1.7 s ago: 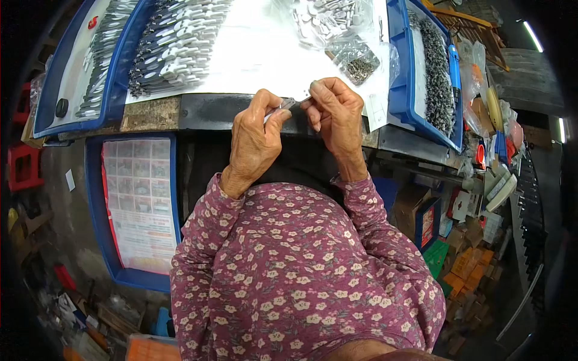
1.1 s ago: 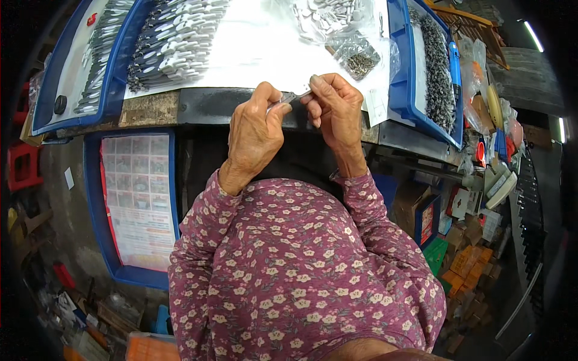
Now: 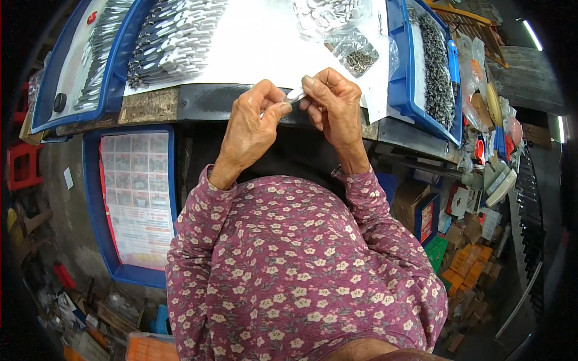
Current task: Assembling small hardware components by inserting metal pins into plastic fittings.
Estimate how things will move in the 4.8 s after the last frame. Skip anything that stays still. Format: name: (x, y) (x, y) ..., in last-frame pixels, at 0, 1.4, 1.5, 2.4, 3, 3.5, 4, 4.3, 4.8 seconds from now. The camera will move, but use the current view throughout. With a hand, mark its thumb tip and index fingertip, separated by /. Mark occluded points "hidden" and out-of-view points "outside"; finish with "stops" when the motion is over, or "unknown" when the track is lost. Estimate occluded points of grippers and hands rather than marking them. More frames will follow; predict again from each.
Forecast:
metal compass with white plastic head: (293, 96) (295, 183) (295, 184) (297, 184) (297, 182) (296, 182) (297, 179) (295, 170) (290, 128)
left hand: (284, 104)/(277, 106) (291, 189)/(287, 183) (290, 189)/(287, 183) (290, 189)/(290, 182) (288, 186)/(287, 180) (291, 186)/(289, 179) (288, 181)/(288, 175) (287, 173)/(287, 166) (288, 133)/(286, 127)
right hand: (308, 78)/(309, 91) (299, 191)/(301, 181) (299, 191)/(303, 180) (299, 191)/(300, 178) (298, 189)/(299, 178) (298, 189)/(299, 175) (299, 185)/(297, 172) (304, 179)/(301, 169) (343, 75)/(338, 73)

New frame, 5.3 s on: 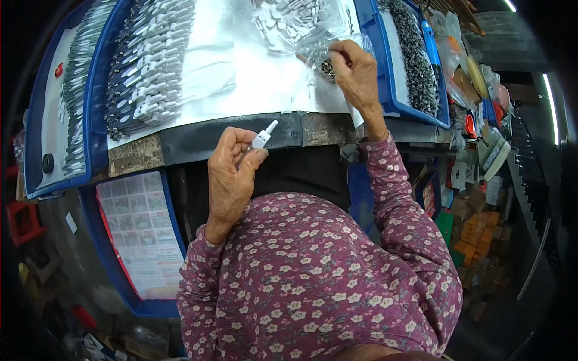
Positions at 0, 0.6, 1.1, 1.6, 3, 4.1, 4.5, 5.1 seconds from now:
metal compass with white plastic head: (260, 140) (257, 129) (264, 120) (261, 111) (242, 128) (261, 125) (261, 124) (265, 121)
left hand: (261, 149)/(257, 144) (260, 138)/(254, 134) (262, 128)/(260, 124) (264, 116)/(257, 111) (245, 137)/(240, 134) (262, 132)/(256, 131) (263, 132)/(257, 130) (268, 128)/(261, 126)
right hand: (334, 53)/(330, 49) (329, 64)/(328, 61) (331, 69)/(328, 69) (280, 97)/(276, 95) (253, 126)/(251, 124) (303, 91)/(303, 88) (305, 89)/(306, 87) (311, 91)/(312, 90)

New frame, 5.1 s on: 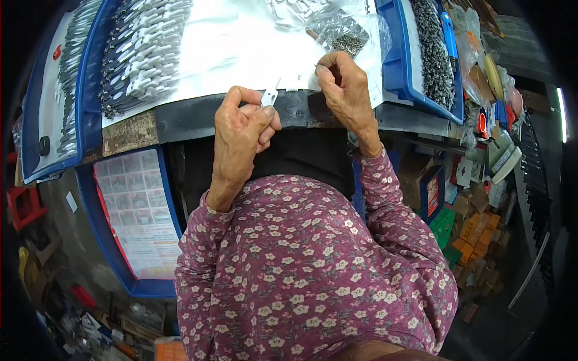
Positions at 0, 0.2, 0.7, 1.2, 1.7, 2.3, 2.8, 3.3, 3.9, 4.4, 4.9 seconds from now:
tiny metal pin: (316, 66) (301, 72) (279, 83) (274, 94) (274, 94) (276, 92) hidden hidden hidden hidden hidden
right hand: (320, 69)/(322, 69) (306, 74)/(309, 72) (288, 86)/(288, 82) (285, 93)/(286, 91) (284, 95)/(284, 91) (284, 94)/(285, 89) (287, 92)/(284, 74) (289, 89)/(284, 68) (291, 87)/(284, 65) (291, 86)/(276, 67) (291, 87)/(273, 69)

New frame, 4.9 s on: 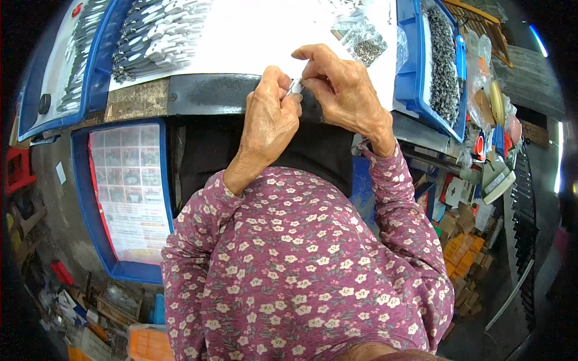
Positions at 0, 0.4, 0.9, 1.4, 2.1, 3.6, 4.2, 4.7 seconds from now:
metal compass with white plastic head: (294, 88) (295, 87) (296, 87) (293, 85) (292, 83) (290, 89) (296, 97) (295, 101)
left hand: (292, 96)/(286, 91) (291, 97)/(287, 90) (291, 96)/(287, 91) (292, 94)/(285, 89) (293, 90)/(286, 87) (293, 90)/(285, 98) (293, 92)/(290, 105) (290, 96)/(288, 107)
right hand: (312, 80)/(298, 59) (311, 81)/(293, 59) (310, 78)/(298, 55) (306, 75)/(304, 59) (305, 68)/(294, 67) (300, 78)/(289, 80) (305, 82)/(294, 84) (308, 81)/(296, 86)

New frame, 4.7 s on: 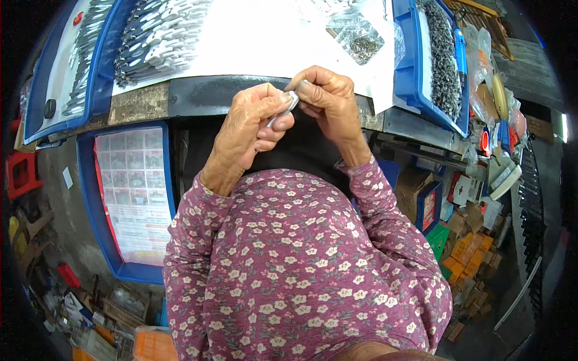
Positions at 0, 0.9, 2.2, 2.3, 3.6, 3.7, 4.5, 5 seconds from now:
metal compass with white plastic head: (291, 99) (288, 97) (292, 101) (292, 100) (260, 108) (259, 104) outside hidden
left hand: (285, 94)/(284, 106) (285, 92)/(282, 103) (290, 95)/(288, 107) (290, 95)/(287, 107) (263, 120)/(269, 105) (258, 115)/(263, 98) (250, 83)/(252, 66) (227, 97)/(232, 88)
right hand: (302, 79)/(292, 84) (298, 83)/(288, 86) (298, 86)/(289, 91) (298, 86)/(289, 91) (276, 121)/(271, 111) (276, 114)/(270, 104) outside outside

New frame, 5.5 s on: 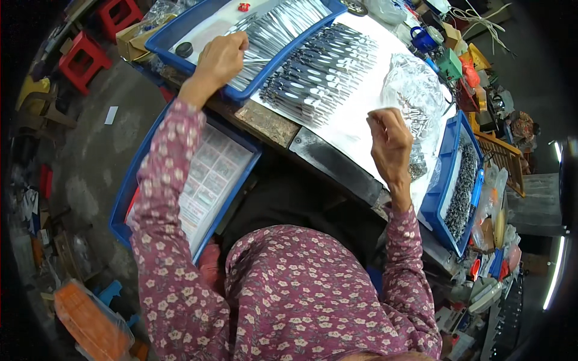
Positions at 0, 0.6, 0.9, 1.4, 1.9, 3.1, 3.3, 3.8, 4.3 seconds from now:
slender metal compass leg: hidden hidden hidden (208, 36) (232, 24) (280, 64) (285, 66) (295, 81) (297, 90)
left hand: (238, 51)/(241, 49) (225, 56)/(235, 50) (224, 51)/(235, 42) (199, 40)/(193, 38) (217, 35)/(211, 36) (274, 74)/(264, 74) (278, 75)/(270, 75) (291, 86)/(281, 86) (288, 93)/(284, 93)
right hand: (375, 119)/(376, 117) (390, 200)/(393, 196) (404, 219)/(407, 216) (443, 207)/(446, 206) (451, 155)/(453, 153) (426, 167)/(429, 163) (422, 174)/(425, 169) (426, 162)/(429, 156) (443, 135)/(448, 125)

